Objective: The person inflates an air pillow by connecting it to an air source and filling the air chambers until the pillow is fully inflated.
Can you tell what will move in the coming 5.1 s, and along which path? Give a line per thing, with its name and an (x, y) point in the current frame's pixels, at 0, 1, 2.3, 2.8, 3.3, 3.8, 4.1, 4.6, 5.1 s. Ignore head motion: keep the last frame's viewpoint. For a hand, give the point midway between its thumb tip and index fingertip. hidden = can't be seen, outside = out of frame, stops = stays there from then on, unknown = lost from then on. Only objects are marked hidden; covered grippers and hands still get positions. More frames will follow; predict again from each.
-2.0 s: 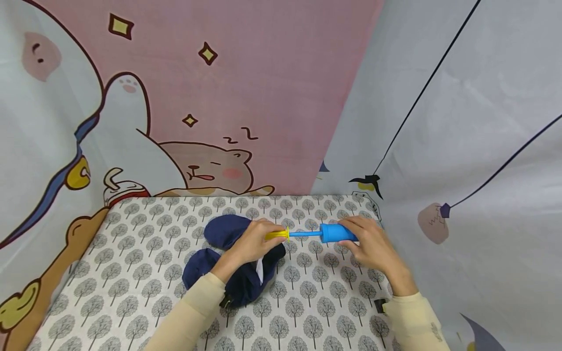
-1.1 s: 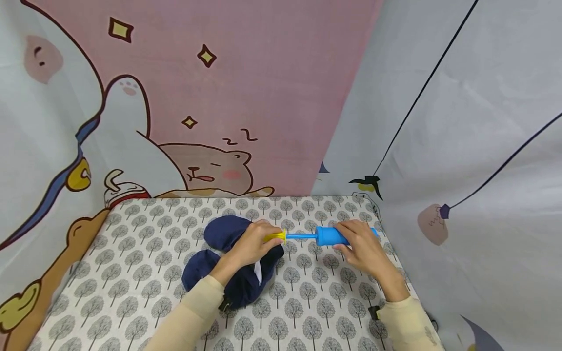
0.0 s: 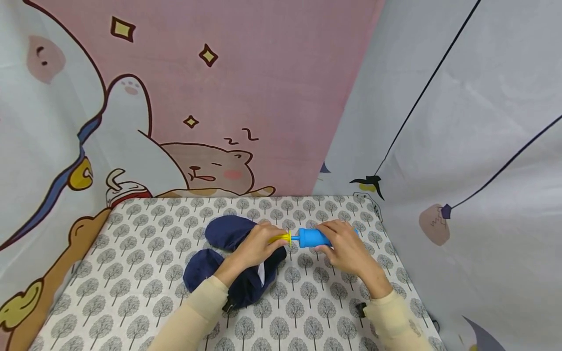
blue hand air pump with yellow nozzle: (309, 238) (339, 232) (310, 235) (321, 234) (339, 235) (330, 235) (323, 236) (312, 237) (307, 240)
right hand: (322, 238) (358, 232) (321, 235) (337, 234) (358, 235) (347, 235) (338, 236) (325, 237) (319, 240)

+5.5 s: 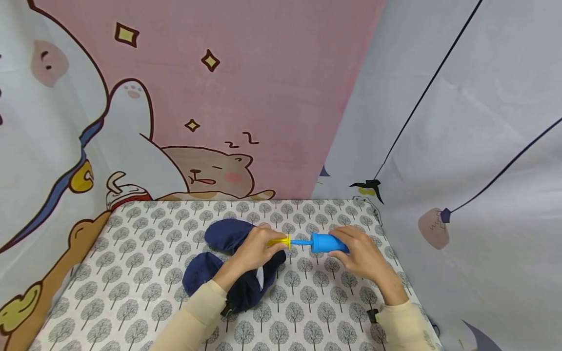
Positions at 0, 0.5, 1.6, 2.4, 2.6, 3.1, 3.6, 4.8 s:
blue hand air pump with yellow nozzle: (320, 243) (338, 240) (316, 241) (307, 242) (314, 241) (332, 239) (338, 235) (305, 240)
right hand: (335, 244) (356, 240) (329, 241) (320, 242) (328, 243) (349, 239) (357, 235) (316, 240)

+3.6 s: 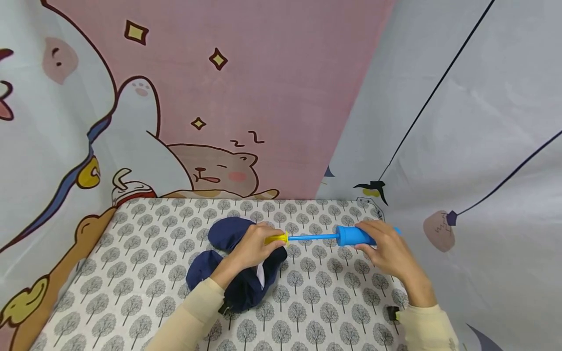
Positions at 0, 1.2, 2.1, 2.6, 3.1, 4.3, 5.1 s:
blue hand air pump with yellow nozzle: (342, 236) (309, 240) (328, 238) (334, 237) (320, 238) (316, 241) (336, 240)
right hand: (361, 236) (320, 240) (345, 239) (352, 237) (334, 238) (329, 244) (353, 241)

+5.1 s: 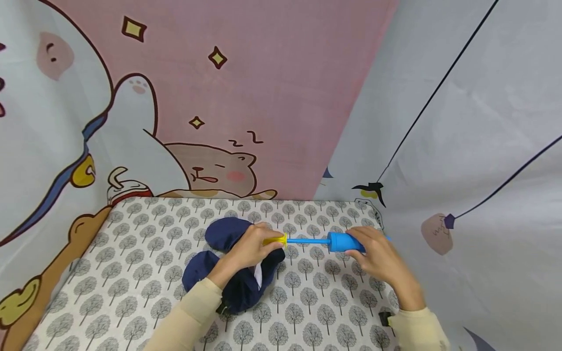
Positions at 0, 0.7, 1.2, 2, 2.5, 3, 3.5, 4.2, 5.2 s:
blue hand air pump with yellow nozzle: (335, 242) (317, 243) (305, 244) (324, 243) (335, 240) (321, 240) (311, 242) (313, 243) (332, 240)
right hand: (351, 242) (329, 243) (315, 245) (341, 244) (353, 241) (335, 240) (321, 241) (325, 244) (348, 241)

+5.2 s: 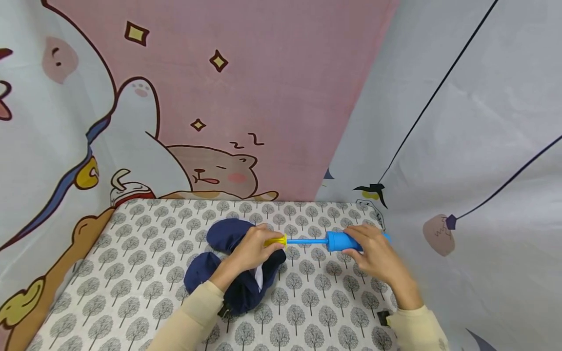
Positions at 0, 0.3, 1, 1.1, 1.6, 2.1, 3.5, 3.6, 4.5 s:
blue hand air pump with yellow nozzle: (333, 241) (323, 240) (307, 241) (305, 241) (308, 241) (327, 243) (311, 244) (309, 244) (322, 246)
right hand: (349, 242) (337, 240) (316, 241) (314, 241) (318, 241) (344, 244) (324, 245) (321, 245) (338, 248)

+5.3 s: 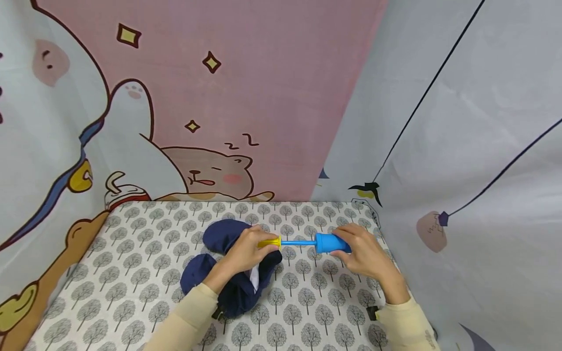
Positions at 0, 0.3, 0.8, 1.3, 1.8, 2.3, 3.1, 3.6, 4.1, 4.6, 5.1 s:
blue hand air pump with yellow nozzle: (322, 243) (315, 242) (304, 245) (298, 246) (315, 245) (330, 243) (311, 241) (301, 242) (305, 240) (323, 242) (335, 241)
right hand: (338, 243) (328, 242) (314, 244) (307, 247) (328, 245) (346, 243) (322, 242) (309, 242) (315, 241) (339, 242) (352, 242)

